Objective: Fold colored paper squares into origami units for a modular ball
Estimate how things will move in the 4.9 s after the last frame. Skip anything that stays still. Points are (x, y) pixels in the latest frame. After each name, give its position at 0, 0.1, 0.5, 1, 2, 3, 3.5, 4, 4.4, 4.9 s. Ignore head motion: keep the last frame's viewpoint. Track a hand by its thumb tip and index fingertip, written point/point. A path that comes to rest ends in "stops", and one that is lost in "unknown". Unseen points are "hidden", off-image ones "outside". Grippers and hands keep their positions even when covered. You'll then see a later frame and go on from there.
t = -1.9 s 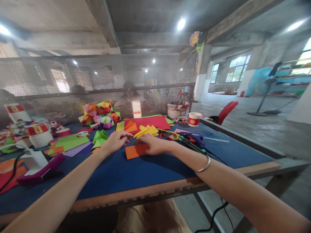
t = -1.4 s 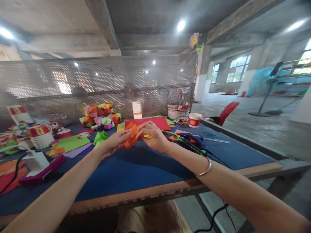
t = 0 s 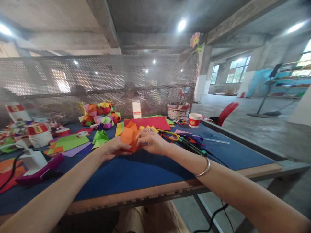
orange origami paper: (130, 138) (131, 139) (138, 154) (136, 152) (135, 152) (136, 151) (136, 151) (137, 153) stops
left hand: (134, 149)/(134, 142) (134, 147)/(133, 141) (128, 159)/(140, 155) (125, 163)/(140, 164) (125, 161)/(138, 164) (133, 166)/(143, 163) (133, 166)/(142, 165) (121, 161)/(135, 155) (127, 155)/(130, 161) (135, 154)/(134, 159)
right hand: (139, 146)/(138, 149) (140, 147)/(139, 152) (143, 160)/(144, 163) (143, 162)/(145, 160) (139, 158)/(145, 157) (141, 158)/(145, 156) (140, 160)/(143, 153) (150, 154)/(143, 153) (150, 158)/(137, 165) (150, 161)/(138, 171)

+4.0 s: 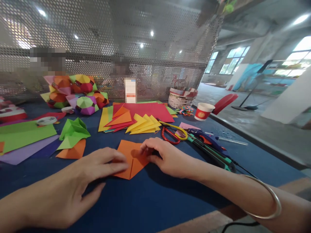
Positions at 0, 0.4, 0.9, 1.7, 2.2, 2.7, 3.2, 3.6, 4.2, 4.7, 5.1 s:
left hand: (104, 175)/(129, 164) (115, 165)/(119, 175) (128, 159)/(126, 166) (129, 160)/(126, 167) (128, 162)/(127, 167) (129, 159)/(117, 164) (118, 156)/(123, 162) (96, 186)/(129, 173) (105, 182)/(128, 173) (113, 180)/(134, 173) (112, 183)/(134, 178)
right hand: (149, 157)/(140, 156) (151, 165)/(132, 180) (151, 173)/(133, 191) (148, 168)/(130, 175) (149, 174)/(129, 186) (149, 176)/(129, 187) (147, 176)/(128, 186) (148, 177)/(128, 186) (150, 173)/(130, 186) (152, 149)/(140, 147) (147, 156)/(147, 163)

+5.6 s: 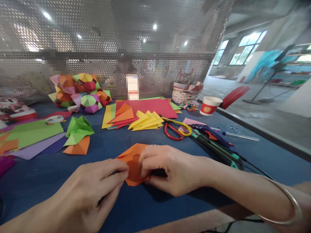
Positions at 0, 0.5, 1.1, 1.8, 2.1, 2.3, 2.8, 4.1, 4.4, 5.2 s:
left hand: (116, 180)/(134, 178) (117, 188)/(134, 194) (121, 190)/(139, 183) (126, 191)/(141, 190) (126, 189)/(138, 191) (126, 189)/(137, 191) (122, 181)/(133, 181) (118, 192)/(135, 196) (120, 190)/(135, 192) (121, 195)/(133, 197)
right hand: (147, 180)/(145, 187) (134, 168)/(144, 168) (134, 169)/(146, 166) (137, 170)/(144, 152) (147, 160)/(145, 148) (146, 154)/(144, 144) (153, 145)/(144, 147) (137, 169)/(142, 168) (134, 168)/(141, 165) (134, 166)/(142, 164)

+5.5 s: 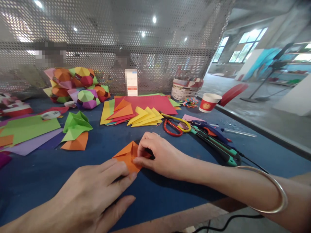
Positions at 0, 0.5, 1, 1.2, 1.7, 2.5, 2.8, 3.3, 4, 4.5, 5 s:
orange origami paper: (130, 158) (132, 157) (133, 156) (130, 160) (124, 131) (121, 126) (122, 125) (119, 130) (117, 134) (126, 121) (130, 121)
left hand: (127, 192)/(141, 182) (131, 194)/(141, 181) (126, 191)/(134, 191) (121, 149)/(125, 147) (136, 125)/(128, 121) (122, 138)/(120, 124) (121, 126)/(116, 117) (119, 117)/(116, 126) (120, 118)/(121, 124) (128, 132)/(123, 130) (125, 127)/(118, 132)
right hand: (134, 163)/(142, 159) (139, 163)/(141, 149) (148, 153)/(142, 144) (145, 149)/(144, 148) (130, 123)/(132, 120) (128, 132)/(137, 137) (130, 131)/(135, 136) (130, 136)/(136, 140) (131, 139)/(141, 142) (136, 127)/(141, 133) (135, 129)/(135, 130)

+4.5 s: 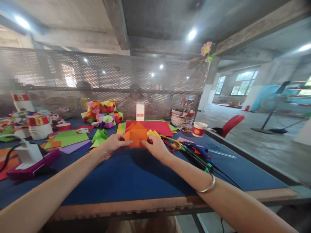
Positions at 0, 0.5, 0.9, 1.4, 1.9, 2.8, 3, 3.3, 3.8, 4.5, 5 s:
orange origami paper: (136, 136) (137, 136) (138, 137) (137, 137) (137, 138) (137, 138) (137, 138) (137, 138) (136, 140) (137, 147) (135, 140)
left hand: (136, 142)/(133, 142) (135, 139)/(129, 143) (134, 139)/(129, 139) (133, 140)/(132, 128) (135, 141)/(134, 130) (133, 140)/(133, 137) (133, 139)/(132, 137) (132, 139)/(133, 139) (133, 139)/(131, 143) (129, 146)/(134, 148) (140, 144)/(134, 150)
right hand: (141, 141)/(144, 146) (140, 142)/(140, 143) (140, 143)/(138, 140) (139, 144)/(139, 143) (137, 145)/(137, 141) (137, 146)/(138, 145) (136, 146)/(138, 145) (137, 147)/(138, 145) (139, 149)/(133, 147) (141, 148)/(139, 146) (137, 144)/(139, 151)

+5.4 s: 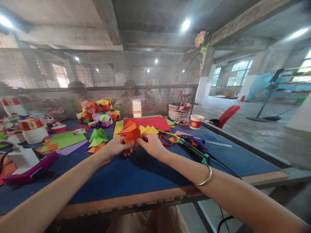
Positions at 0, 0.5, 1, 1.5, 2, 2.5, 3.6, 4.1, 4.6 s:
orange origami paper: (132, 137) (134, 136) (133, 137) (130, 144) (129, 142) (127, 138) (132, 142) stops
right hand: (136, 139)/(139, 145) (138, 138)/(141, 143) (136, 140)/(140, 146) (133, 147)/(136, 152) (134, 143)/(136, 144) (131, 145)/(130, 145) (135, 144)/(134, 143) (134, 144)/(137, 147) (138, 143)/(138, 147)

